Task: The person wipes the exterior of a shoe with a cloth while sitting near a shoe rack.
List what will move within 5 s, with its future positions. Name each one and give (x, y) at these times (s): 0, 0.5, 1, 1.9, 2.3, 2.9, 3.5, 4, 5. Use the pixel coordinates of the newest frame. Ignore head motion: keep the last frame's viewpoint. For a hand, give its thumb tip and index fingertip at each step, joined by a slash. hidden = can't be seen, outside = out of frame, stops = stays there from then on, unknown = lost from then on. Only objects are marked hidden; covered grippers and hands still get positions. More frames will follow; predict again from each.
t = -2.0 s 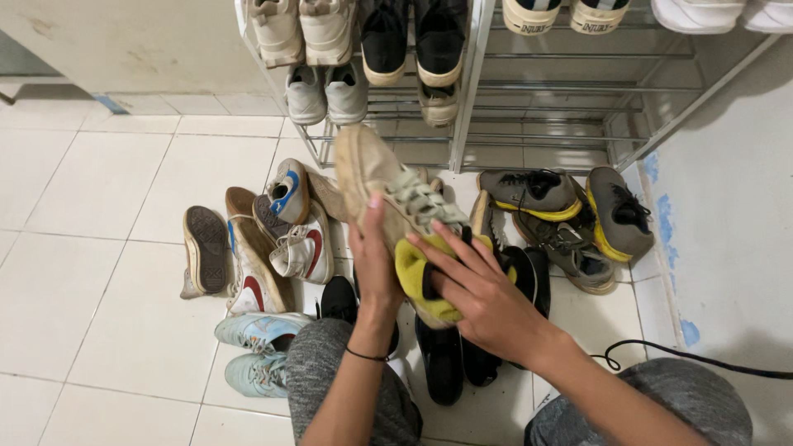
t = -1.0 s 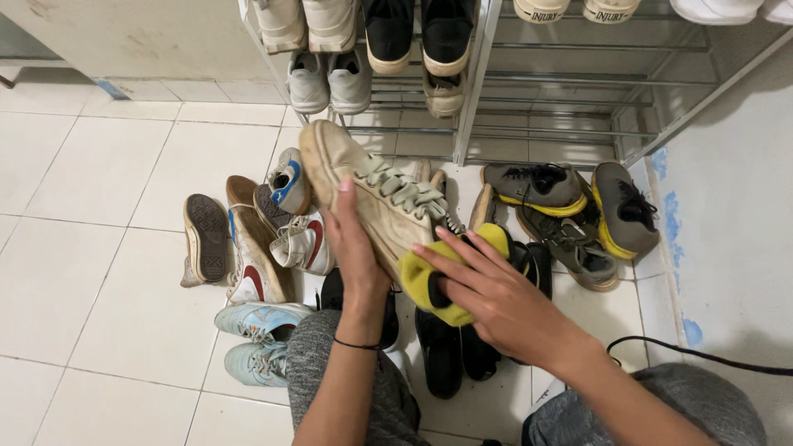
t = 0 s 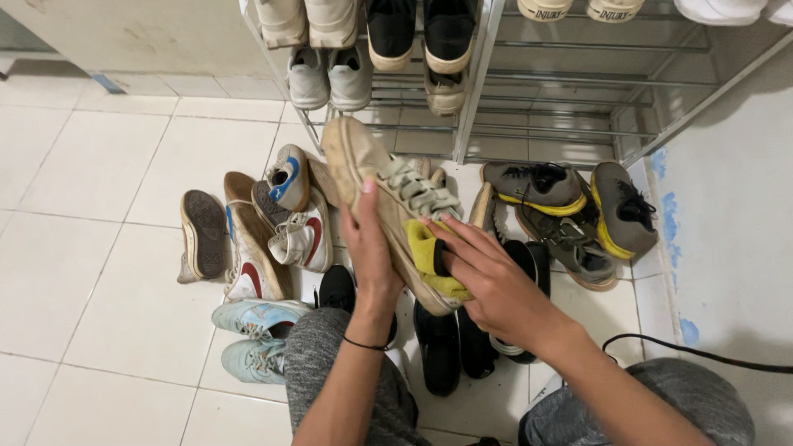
cream lace-up sneaker: (394, 211) (367, 211) (377, 204) (437, 216) (368, 207) (372, 211) (380, 211) (380, 206) (396, 211)
yellow cloth with black trim: (436, 260) (456, 267) (440, 262) (457, 246) (446, 269) (456, 247) (448, 261) (454, 251) (492, 218)
left hand: (366, 186)/(369, 169) (314, 190)/(336, 165) (342, 188)/(367, 175) (429, 203)/(416, 171) (319, 182)/(344, 160) (307, 194)/(317, 176) (314, 202)/(331, 181) (314, 205)/(322, 189) (320, 207)/(348, 179)
right hand: (473, 289)/(437, 254) (501, 292)/(457, 266) (483, 296)/(456, 275) (476, 262)/(467, 254) (479, 292)/(454, 296) (479, 281)/(455, 261) (438, 293)/(443, 292) (441, 286)/(437, 263) (498, 230)/(474, 210)

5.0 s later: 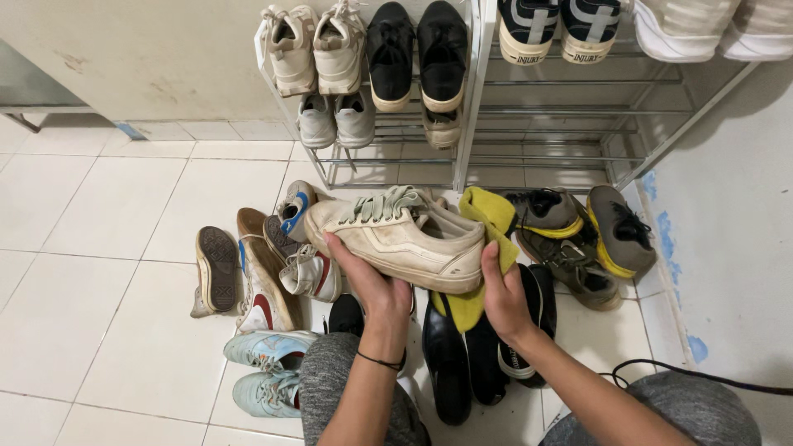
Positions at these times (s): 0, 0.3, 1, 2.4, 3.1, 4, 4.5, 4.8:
cream lace-up sneaker: (396, 239) (397, 240) (395, 244) (388, 238) (392, 232) (404, 231) (400, 232) (437, 245)
yellow cloth with black trim: (487, 242) (469, 256) (476, 263) (478, 244) (452, 254) (452, 264) (446, 272) (455, 253)
left hand: (325, 238)/(351, 211) (327, 236)/(353, 209) (335, 229)/(369, 202) (326, 236)/(344, 213) (372, 219)/(313, 206) (385, 221)/(339, 208) (363, 227)/(338, 210) (397, 235)/(403, 203)
right hand: (493, 252)/(470, 235) (449, 301)/(455, 261) (473, 308)/(469, 259) (459, 278)/(464, 258) (434, 293)/(444, 271) (440, 304)/(436, 284) (434, 313)/(430, 292) (436, 289)/(444, 272)

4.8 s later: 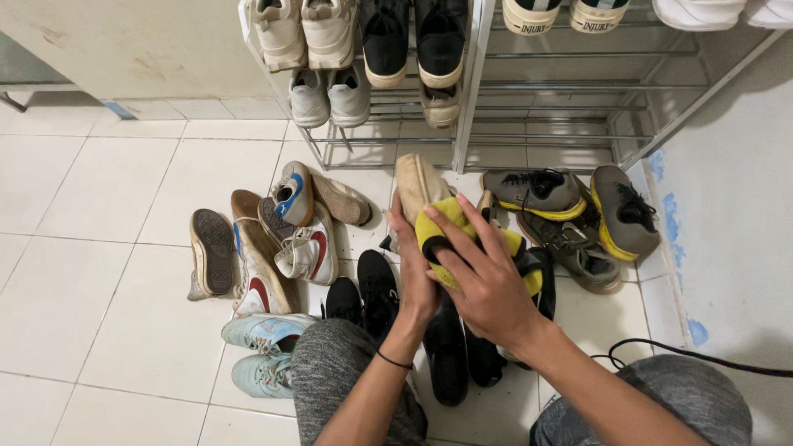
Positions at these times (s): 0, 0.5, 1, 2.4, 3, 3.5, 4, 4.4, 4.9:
cream lace-up sneaker: (434, 229) (469, 267) (476, 274) (467, 289) (462, 288) (458, 283) (464, 285) (464, 288) (456, 286)
yellow cloth with black trim: (452, 238) (475, 226) (502, 212) (472, 202) (470, 208) (467, 211) (489, 184) (480, 193) (470, 206)
left hand: (392, 220)/(400, 186) (442, 229)/(433, 185) (462, 227)/(460, 193) (432, 221)/(462, 229) (434, 223)/(452, 236) (440, 227)/(457, 238) (440, 222)/(462, 240) (443, 222)/(449, 258) (438, 227)/(456, 234)
right hand: (433, 275)/(441, 258) (461, 242)/(468, 218) (493, 211)/(491, 186) (463, 248)/(466, 223) (467, 249)/(466, 229) (463, 250)/(465, 226) (485, 219)/(479, 194) (474, 226)/(476, 200) (460, 244)/(464, 222)

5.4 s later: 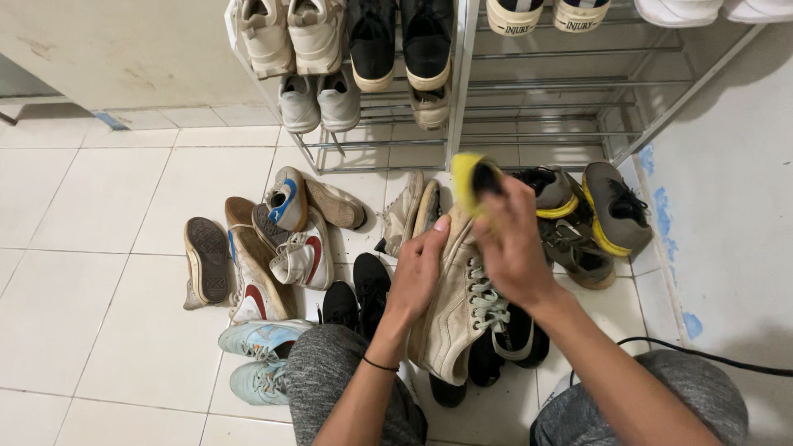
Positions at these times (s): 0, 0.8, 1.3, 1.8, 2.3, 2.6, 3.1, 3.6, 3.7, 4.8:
cream lace-up sneaker: (454, 285) (462, 282) (459, 288) (459, 285) (459, 288) (457, 286) (411, 233) (432, 267) (430, 264) (404, 234)
yellow cloth with black trim: (475, 186) (488, 176) (476, 193) (486, 174) (482, 176) (466, 186) (416, 261) (429, 236) (429, 242) (421, 261)
left hand: (440, 222)/(455, 245) (433, 221)/(462, 228) (437, 224)/(460, 245) (430, 220)/(459, 228) (435, 222)/(461, 250) (426, 220)/(459, 223) (361, 203)/(402, 193) (385, 207)/(402, 192) (378, 204)/(401, 196) (352, 203)/(390, 185)
right hand: (479, 218)/(470, 201) (502, 202)/(484, 188) (472, 226)/(477, 200) (502, 198)/(482, 192) (499, 198)/(482, 187) (469, 218)/(464, 210) (420, 317)/(412, 289) (427, 274)/(419, 245) (424, 286)/(413, 255) (421, 293)/(415, 263)

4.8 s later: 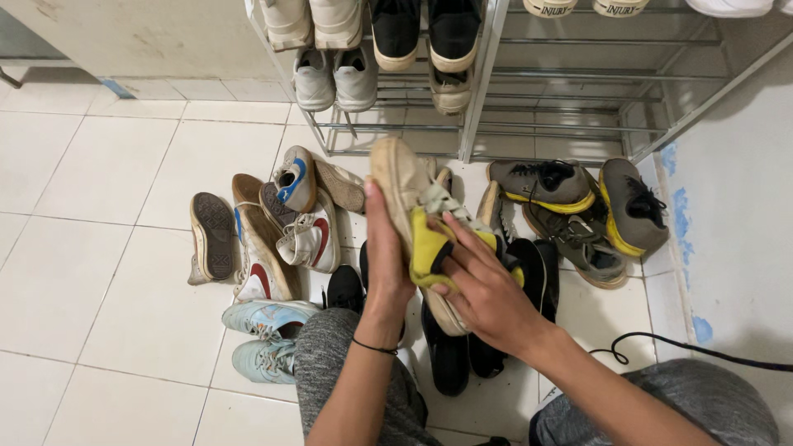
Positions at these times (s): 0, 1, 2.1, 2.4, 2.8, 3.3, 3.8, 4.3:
cream lace-up sneaker: (419, 223) (411, 215) (401, 209) (398, 209) (384, 210) (379, 208) (387, 208) (458, 259)
yellow cloth with black trim: (436, 251) (437, 256) (448, 264) (445, 256) (462, 239) (459, 234) (440, 263) (575, 187)
left hand: (368, 187)/(406, 172) (359, 195)/(392, 183) (329, 198)/(359, 175) (332, 196)/(360, 173) (301, 225)/(328, 182) (295, 216)/(323, 174) (317, 211)/(344, 173) (374, 204)/(432, 200)
right hand: (435, 284)/(430, 253) (445, 293)/(435, 268) (450, 303)/(437, 284) (445, 292)/(429, 264) (455, 283)/(444, 251) (466, 277)/(461, 241) (443, 299)/(434, 271) (602, 192)/(573, 187)

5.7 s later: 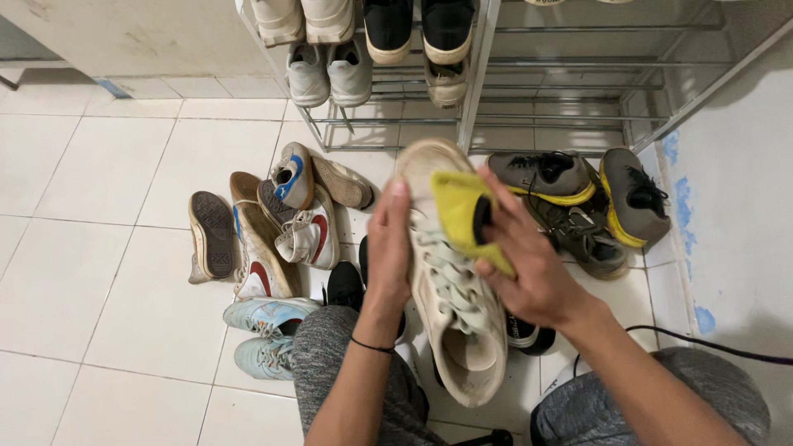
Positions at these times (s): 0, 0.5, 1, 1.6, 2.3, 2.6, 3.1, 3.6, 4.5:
cream lace-up sneaker: (449, 273) (460, 285) (424, 266) (421, 254) (425, 254) (393, 233) (375, 217) (393, 200) (380, 204)
yellow cloth with black trim: (468, 218) (490, 186) (449, 251) (445, 243) (448, 235) (461, 240) (484, 236) (505, 239) (470, 216)
left hand: (404, 186)/(422, 170) (421, 194)/(434, 174) (358, 182)/(396, 165) (358, 180)/(387, 164) (359, 183)/(388, 169) (309, 190)/(343, 167) (280, 208)/(303, 181) (341, 197)/(328, 179) (325, 198)/(301, 194)
right hand: (476, 259)/(457, 222) (497, 220)/(495, 163) (460, 301)/(454, 270) (460, 285)/(445, 253) (465, 274)/(445, 241) (479, 276)/(453, 241) (430, 302)/(455, 223) (488, 216)/(482, 196) (452, 248)/(469, 217)

